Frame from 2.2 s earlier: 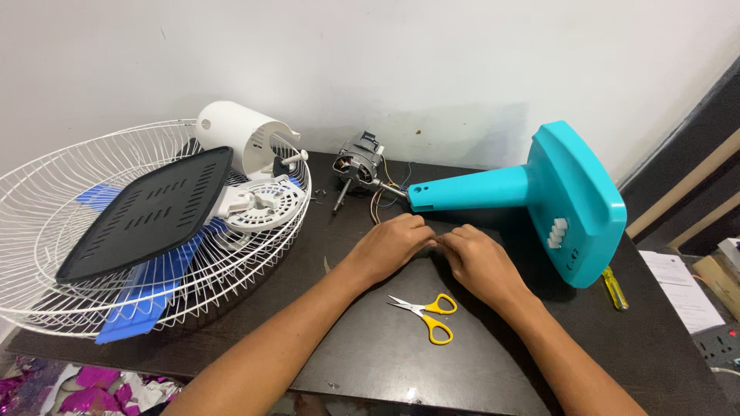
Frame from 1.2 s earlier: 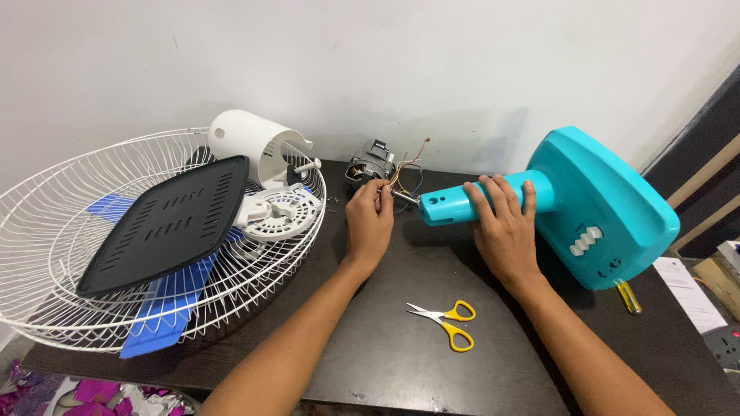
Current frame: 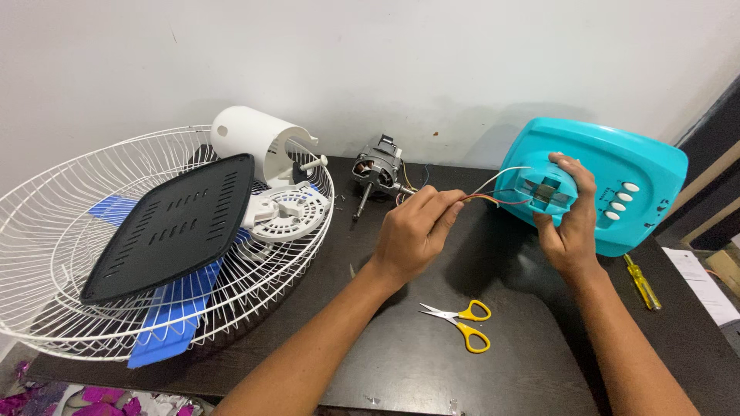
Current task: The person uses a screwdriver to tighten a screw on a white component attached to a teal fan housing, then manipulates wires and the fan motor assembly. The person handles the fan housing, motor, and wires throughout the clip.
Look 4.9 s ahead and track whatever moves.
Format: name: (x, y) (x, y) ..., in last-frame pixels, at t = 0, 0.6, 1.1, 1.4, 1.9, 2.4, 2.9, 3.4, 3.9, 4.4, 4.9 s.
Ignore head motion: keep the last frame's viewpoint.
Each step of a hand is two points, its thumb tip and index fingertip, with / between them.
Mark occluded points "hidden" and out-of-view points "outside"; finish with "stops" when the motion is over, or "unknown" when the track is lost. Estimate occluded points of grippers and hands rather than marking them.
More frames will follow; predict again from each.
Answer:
teal fan base housing: (595, 183) (591, 179) (592, 179) (586, 178) (586, 178) (587, 180) (588, 179) (586, 180) (582, 180) stops
bundle of colored motor wires: (483, 194) (451, 188) (459, 182) (464, 179) (472, 187) (478, 188) (484, 186) (485, 191) (475, 187) (468, 183) (465, 180)
left hand: (462, 205)/(462, 195) (426, 190)/(428, 188) (432, 184)/(438, 184) (440, 184)/(445, 180) (454, 195)/(457, 186) (456, 201)/(470, 176) (438, 204)/(474, 174) (442, 204)/(478, 179) (451, 201)/(469, 173) (451, 191)/(462, 167) (446, 187)/(456, 165)
right hand: (531, 201)/(559, 162) (527, 202)/(557, 163) (522, 204)/(551, 166) (519, 206)/(548, 166) (517, 204)/(548, 164) (518, 204)/(546, 166) (522, 205)/(545, 167) (520, 206)/(541, 167) (518, 211)/(531, 171) stops

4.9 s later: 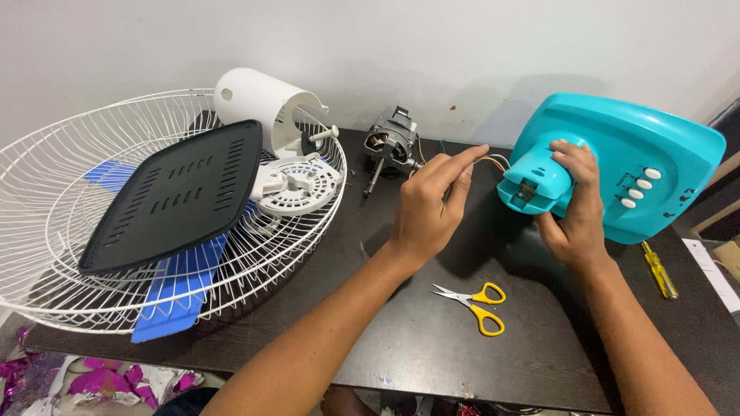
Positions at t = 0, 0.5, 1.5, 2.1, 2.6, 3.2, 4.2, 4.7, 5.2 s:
bundle of colored motor wires: (493, 161) (497, 168) (496, 173) (490, 185) (497, 179) (491, 184) (427, 223) stops
left hand: (471, 168)/(483, 144) (477, 174)/(492, 158) (497, 185)/(495, 164) (486, 191)/(483, 181) (491, 183)/(495, 169) (483, 191)/(491, 175) (458, 188)/(466, 185) (455, 176)/(464, 179) (447, 192)/(455, 182)
right hand: (536, 199)/(556, 157) (539, 198)/(561, 156) (534, 201)/(555, 160) (528, 207)/(546, 164) (531, 203)/(550, 160) (526, 207)/(544, 163) (509, 210)/(524, 170) (507, 207)/(520, 169) (505, 216)/(511, 176)

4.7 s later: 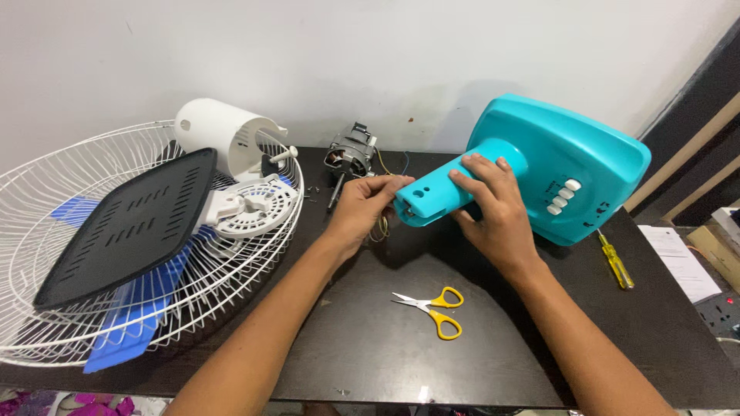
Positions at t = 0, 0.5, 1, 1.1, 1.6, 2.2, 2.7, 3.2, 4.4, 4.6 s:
teal fan base housing: (535, 170) (540, 169) (541, 167) (543, 168) (548, 171) (539, 169) (537, 170) (538, 171) (554, 153) (558, 152)
bundle of colored motor wires: (379, 228) (377, 232) (376, 231) (377, 231) (378, 228) (375, 232) (372, 231) (375, 229) (447, 180) (462, 169)
left hand: (399, 182)/(412, 184) (396, 199)/(403, 188) (395, 190)/(399, 191) (396, 191)/(399, 195) (390, 192)/(405, 190) (394, 203)/(404, 199) (389, 205)/(397, 186) (392, 204)/(394, 160) (436, 187)/(442, 184) (452, 177)/(451, 170)
right hand: (452, 209)/(454, 172) (453, 217)/(448, 179) (456, 216)/(450, 179) (456, 217)/(450, 179) (459, 211)/(455, 174) (456, 219)/(446, 181) (453, 221)/(444, 185) (454, 220)/(446, 184) (498, 191)/(518, 143) (504, 187)/(526, 138)

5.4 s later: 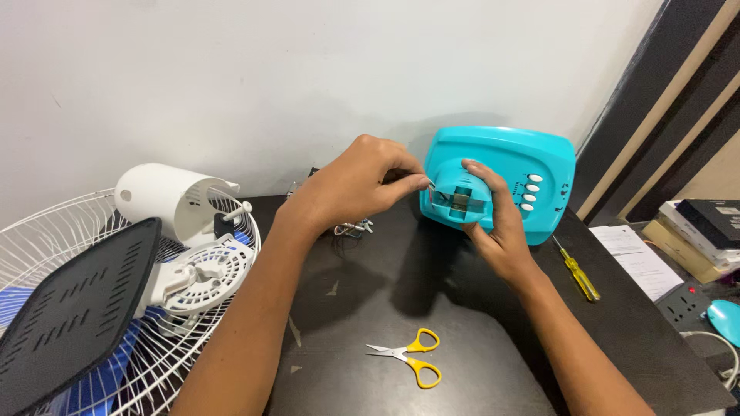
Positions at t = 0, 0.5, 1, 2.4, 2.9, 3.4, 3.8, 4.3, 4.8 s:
bundle of colored motor wires: (356, 228) (352, 226) (350, 226) (431, 192) (430, 191) (426, 192) (425, 186) (428, 192) (415, 187)
left hand: (425, 184)/(422, 181) (416, 177)/(414, 183) (416, 177)/(415, 183) (416, 193)/(416, 191) (418, 189)/(408, 189) (424, 194)/(425, 188) (412, 188)/(404, 189) (422, 194)/(417, 192) (426, 189)/(417, 185)

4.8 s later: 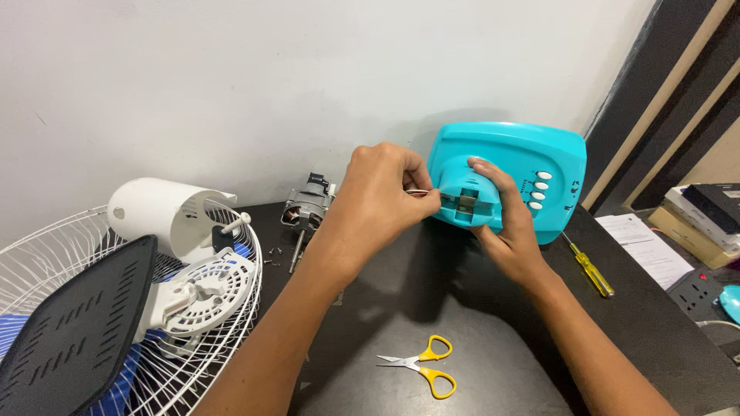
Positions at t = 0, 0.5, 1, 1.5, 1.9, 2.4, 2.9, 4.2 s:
bundle of colored motor wires: (420, 192) (420, 192) (419, 195) (370, 238) (370, 242) (372, 241) (379, 238) (432, 199)
left hand: (431, 194)/(422, 190) (430, 194)/(430, 189) (431, 200)/(430, 192) (422, 207)/(434, 194) (423, 206)/(426, 190) (421, 200)/(423, 185) (435, 202)/(429, 178) (430, 201)/(442, 179)

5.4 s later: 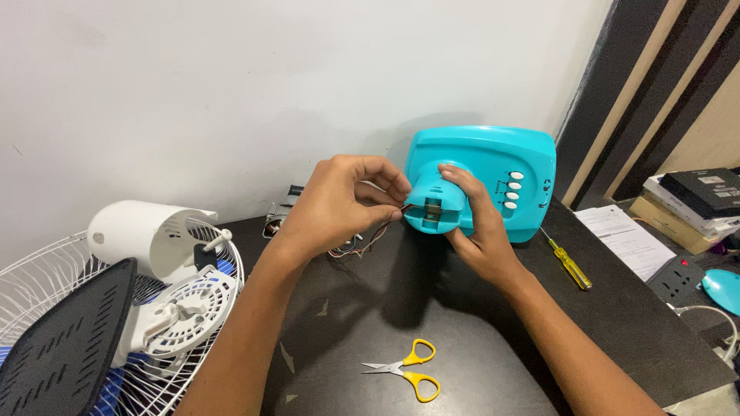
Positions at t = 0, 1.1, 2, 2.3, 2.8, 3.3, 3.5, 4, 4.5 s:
teal fan base housing: (483, 178) (486, 188) (479, 197) (478, 196) (482, 197) (475, 207) (469, 208) (476, 208) (477, 208)
bundle of colored motor wires: (364, 244) (345, 244) (336, 269) (342, 273) (343, 249) (339, 246) (338, 246) (333, 249) (329, 251)
left hand: (397, 214)/(403, 193) (381, 193)/(386, 200) (335, 236)/(342, 228) (336, 240)/(349, 240) (344, 255)/(345, 273) (342, 271)/(337, 211) (340, 280)/(338, 205) (325, 262)/(340, 241) (326, 260)/(335, 248)
right hand: (443, 223)/(442, 174) (433, 232)/(435, 183) (414, 257)/(399, 222) (412, 258)/(397, 225) (413, 252)/(403, 217) (405, 257)/(391, 222) (399, 263)/(382, 229) stops

